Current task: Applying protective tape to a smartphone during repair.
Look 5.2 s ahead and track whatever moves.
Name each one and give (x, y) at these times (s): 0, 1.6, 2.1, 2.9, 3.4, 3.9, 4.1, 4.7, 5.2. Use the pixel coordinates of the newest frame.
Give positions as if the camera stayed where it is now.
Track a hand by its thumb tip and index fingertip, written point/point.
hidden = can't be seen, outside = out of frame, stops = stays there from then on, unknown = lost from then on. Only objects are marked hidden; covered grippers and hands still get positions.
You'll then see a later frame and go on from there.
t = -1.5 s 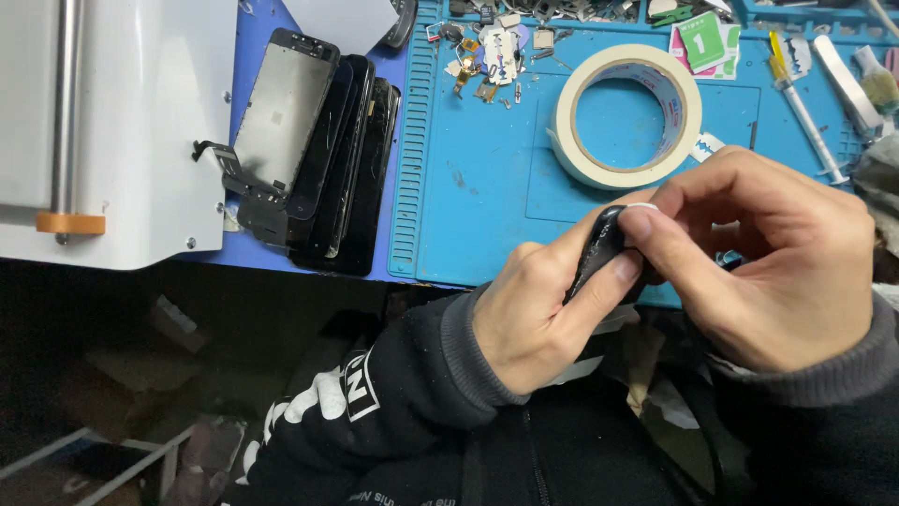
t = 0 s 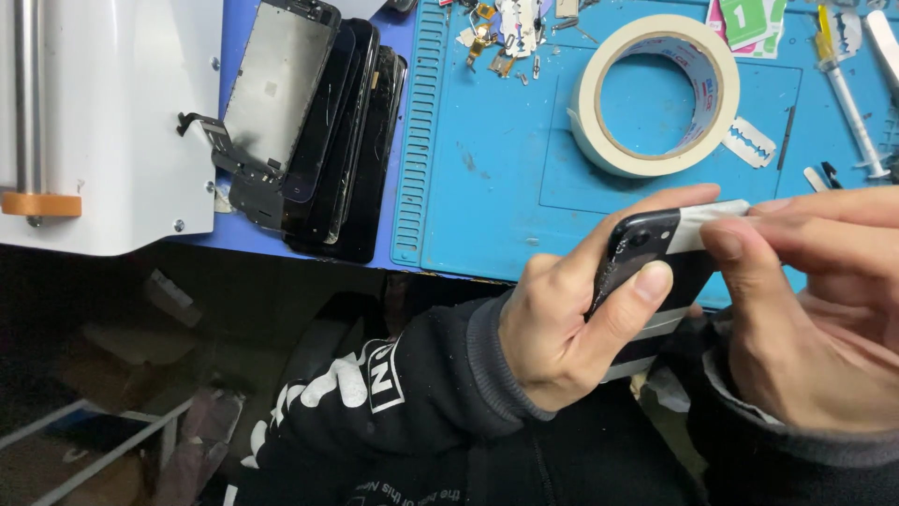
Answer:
black iPhone with tape bands: (643, 288) (672, 385) (624, 296) (629, 240) (618, 263) (605, 295) (611, 297) (618, 298) (615, 269)
strip of white masking tape: (707, 222) hidden (735, 199) (739, 202) (736, 211) (742, 207) (753, 207) (762, 200) (767, 205)
left hand: (658, 265)/(690, 200) (644, 330)/(706, 314) (625, 224)/(667, 208) (655, 237)/(643, 188) (661, 243)/(647, 190) (645, 240)/(648, 195) (654, 243)/(663, 186) (640, 245)/(666, 164) (664, 235)/(672, 179)

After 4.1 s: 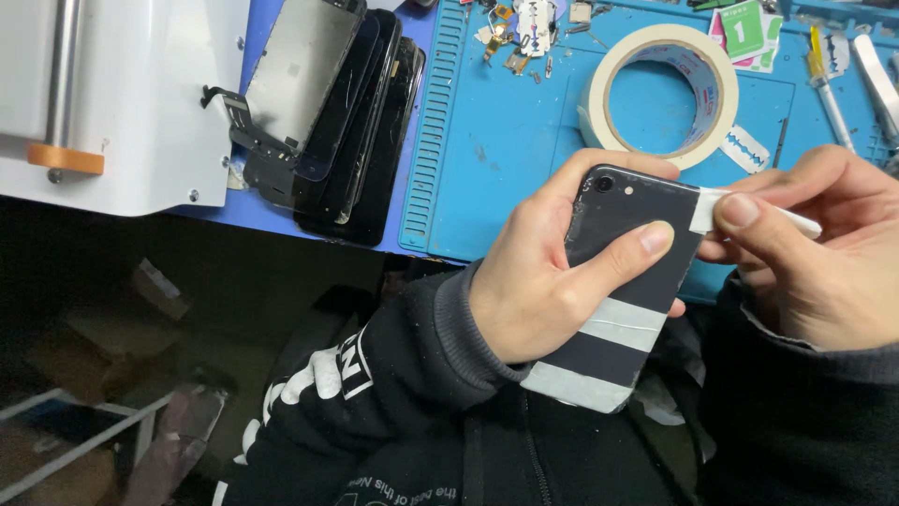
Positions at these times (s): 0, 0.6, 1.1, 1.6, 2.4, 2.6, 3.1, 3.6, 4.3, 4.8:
black iPhone with tape bands: (618, 288) (625, 287) (621, 262) (610, 262) (602, 274) (601, 285) (594, 290) (573, 298) (543, 250) (543, 253)
strip of white masking tape: (744, 214) (751, 209) (759, 209) (742, 203) (797, 227) (854, 243) (793, 264) (851, 377) hidden hidden
left hand: (661, 235)/(667, 187) (648, 237)/(669, 167) (668, 230)/(675, 181) (654, 216)/(648, 189) (634, 206)/(642, 187) (628, 200)/(645, 197) (636, 196)/(643, 189) (614, 207)/(622, 192) (573, 172)/(581, 157) (582, 187)/(574, 165)
right hand: (736, 193)/(764, 207) (737, 193)/(764, 210) (737, 183)/(767, 180) (732, 177)/(766, 198) (786, 189)/(816, 201) (830, 204)/(863, 198) (753, 250)/(767, 221) (887, 391)/(882, 359) (745, 391)/(742, 403) (740, 324)/(738, 333)

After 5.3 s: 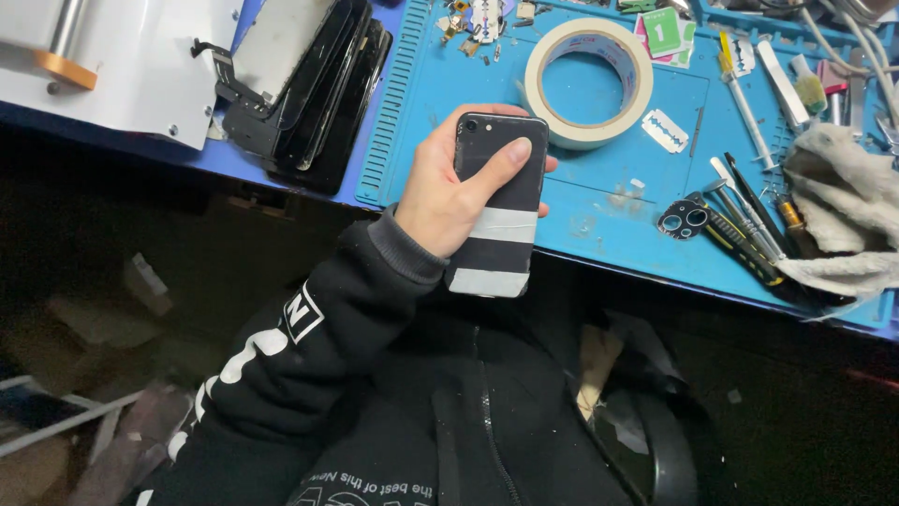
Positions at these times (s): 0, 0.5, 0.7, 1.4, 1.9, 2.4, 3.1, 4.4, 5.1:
black iPhone with tape bands: (497, 205) (515, 208) (517, 214) (459, 140) (424, 144) (461, 137) (450, 121) (470, 150) (499, 133)
roll of masking tape: (587, 83) (587, 83) (587, 83) (587, 83) (613, 44) (645, 95) (594, 124) (666, 180) (695, 196)
left hand: (525, 147)/(526, 121) (520, 181)/(502, 89) (522, 187)/(504, 85) (453, 164)/(479, 89) (438, 108)/(474, 83) (465, 166)/(435, 63) (526, 147)/(520, 115) (513, 152)/(414, 15) (530, 116)/(502, 43)
right hand: (751, 383)/(744, 391) (723, 365)/(695, 347) (613, 271)/(596, 237) (625, 126)/(653, 67) (594, 133)/(594, 93) (620, 183)/(627, 132) (593, 216)/(593, 162) (618, 184)/(632, 167) (662, 193)/(658, 175)

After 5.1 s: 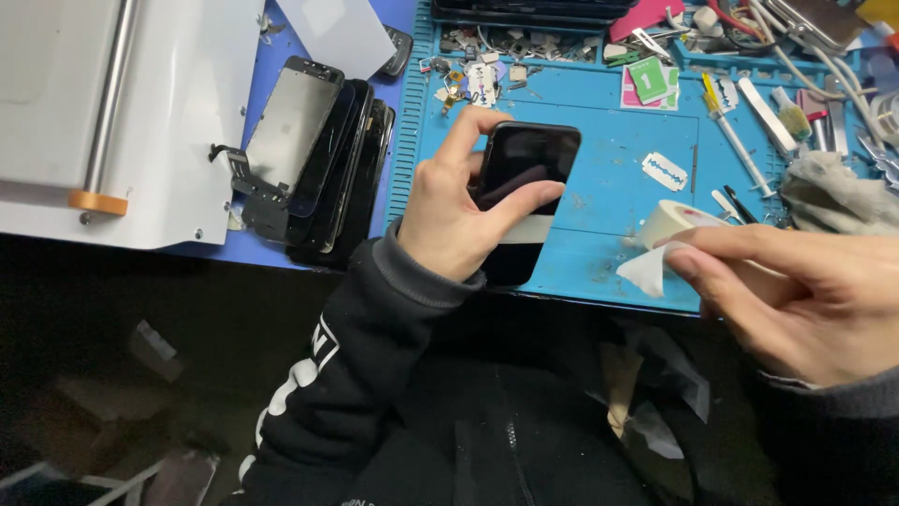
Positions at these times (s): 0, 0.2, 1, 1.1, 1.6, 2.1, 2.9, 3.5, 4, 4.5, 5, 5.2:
black iPhone with tape bands: (523, 205) (566, 217) (573, 214) (571, 214) (573, 222) (577, 231) (587, 241) (577, 276) (578, 260) (597, 245) (599, 240) (606, 243)
roll of masking tape: (719, 253) (736, 253) (718, 224) (715, 224) (712, 227) (712, 227) (759, 220) (744, 205) (743, 196) (720, 188) (707, 191) (706, 190)
left hand: (554, 193)/(518, 130) (587, 227)/(574, 170) (616, 241)/(590, 179) (613, 232)/(589, 179) (604, 223)/(589, 181) (587, 202)/(582, 182) (601, 185)/(586, 175) (588, 158)/(595, 180) (598, 193)/(603, 146) (610, 237)/(594, 121) (621, 243)/(595, 123) (627, 241)/(604, 124)
right hand: (687, 252)/(679, 234) (669, 244)/(658, 224) (638, 209)/(644, 193) (639, 208)/(644, 194) (644, 210)/(640, 194) (639, 205)/(642, 193) (692, 206)/(690, 182) (695, 176)/(691, 161) (690, 181)/(688, 163) (680, 161)/(683, 149) (669, 163)/(673, 155) (669, 161)/(670, 153)

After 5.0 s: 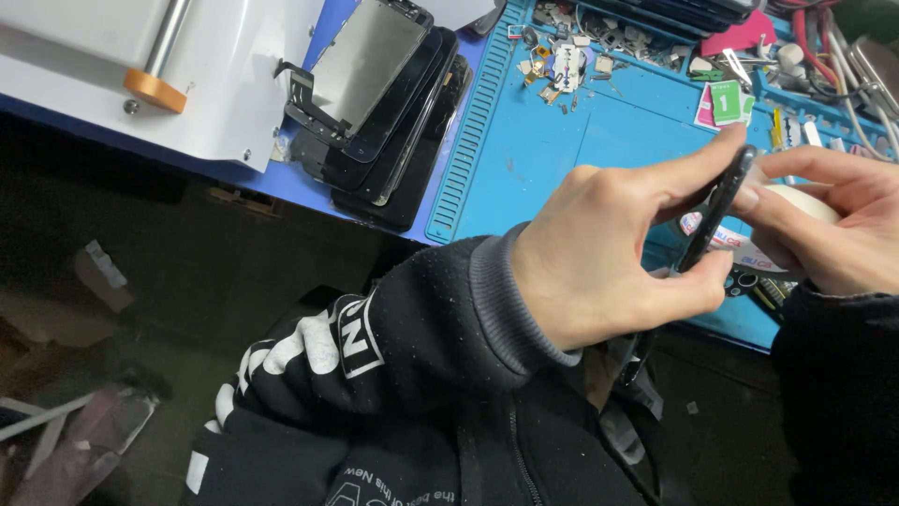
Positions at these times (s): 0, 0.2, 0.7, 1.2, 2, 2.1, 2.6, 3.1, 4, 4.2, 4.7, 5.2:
black iPhone with tape bands: (691, 256) (694, 261) (673, 235) (656, 242) (668, 278) (661, 268) (662, 298) (690, 263) (710, 231) (715, 235) (732, 223) (714, 227)
roll of masking tape: (770, 229) (771, 228) (805, 222) (804, 229) (800, 289) (786, 292) (775, 299) (827, 278) (797, 267) (801, 287) (892, 244) outside
left hand: (725, 265)/(734, 132) (727, 263)/(740, 135) (670, 221)/(705, 137) (691, 209)/(709, 171) (687, 289)/(699, 262) (697, 326)/(670, 274) (712, 381)/(667, 322) (734, 245)/(729, 174) (690, 299)/(749, 163) (688, 295)/(769, 170) (687, 245)/(784, 188) (693, 209)/(722, 177)
right hand: (738, 192)/(740, 186) (738, 190)/(738, 183) (770, 176)/(771, 164) (753, 207)/(759, 186) (752, 328)/(755, 288) (739, 332)/(735, 289) (737, 360)/(730, 314) (776, 289)/(778, 253) (728, 320)/(725, 268) (714, 327)/(711, 274) (760, 276)/(769, 234) (770, 257)/(780, 235)

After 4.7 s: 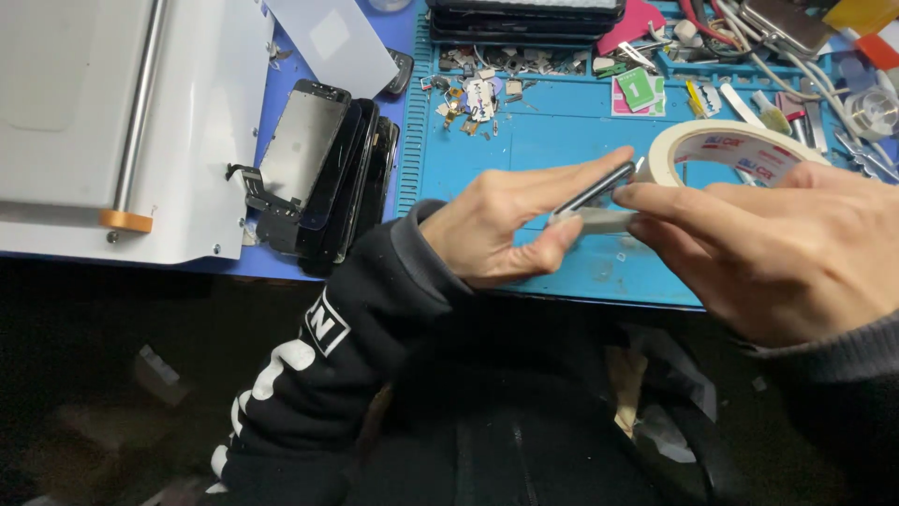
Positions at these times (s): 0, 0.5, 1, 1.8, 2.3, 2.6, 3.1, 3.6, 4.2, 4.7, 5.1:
black iPhone with tape bands: (590, 197) (591, 203) (589, 215) (597, 217) (582, 224) (582, 223) (578, 216) (561, 212) (572, 263) (561, 269) (568, 255)
roll of masking tape: (733, 176) (741, 175) (724, 204) (722, 193) (717, 193) (712, 185) (706, 183) (701, 181) (694, 203) (714, 214) (710, 210)
left hand: (569, 225)/(610, 159) (567, 194)/(584, 161) (561, 181)/(571, 174) (584, 185)/(565, 174) (600, 193)/(551, 178) (592, 191)/(545, 181) (599, 191)/(550, 165) (610, 203)/(596, 180) (596, 203)/(598, 195) (574, 182)/(574, 179) (587, 169)/(547, 139)
right hand: (649, 233)/(638, 196) (646, 215)/(646, 194) (672, 215)/(675, 185) (672, 220)/(672, 190) (668, 215)/(675, 183) (662, 205)/(670, 177) (661, 209)/(670, 176) (649, 208)/(663, 177) (658, 216)/(650, 176) (660, 212)/(646, 192) (650, 213)/(641, 196)

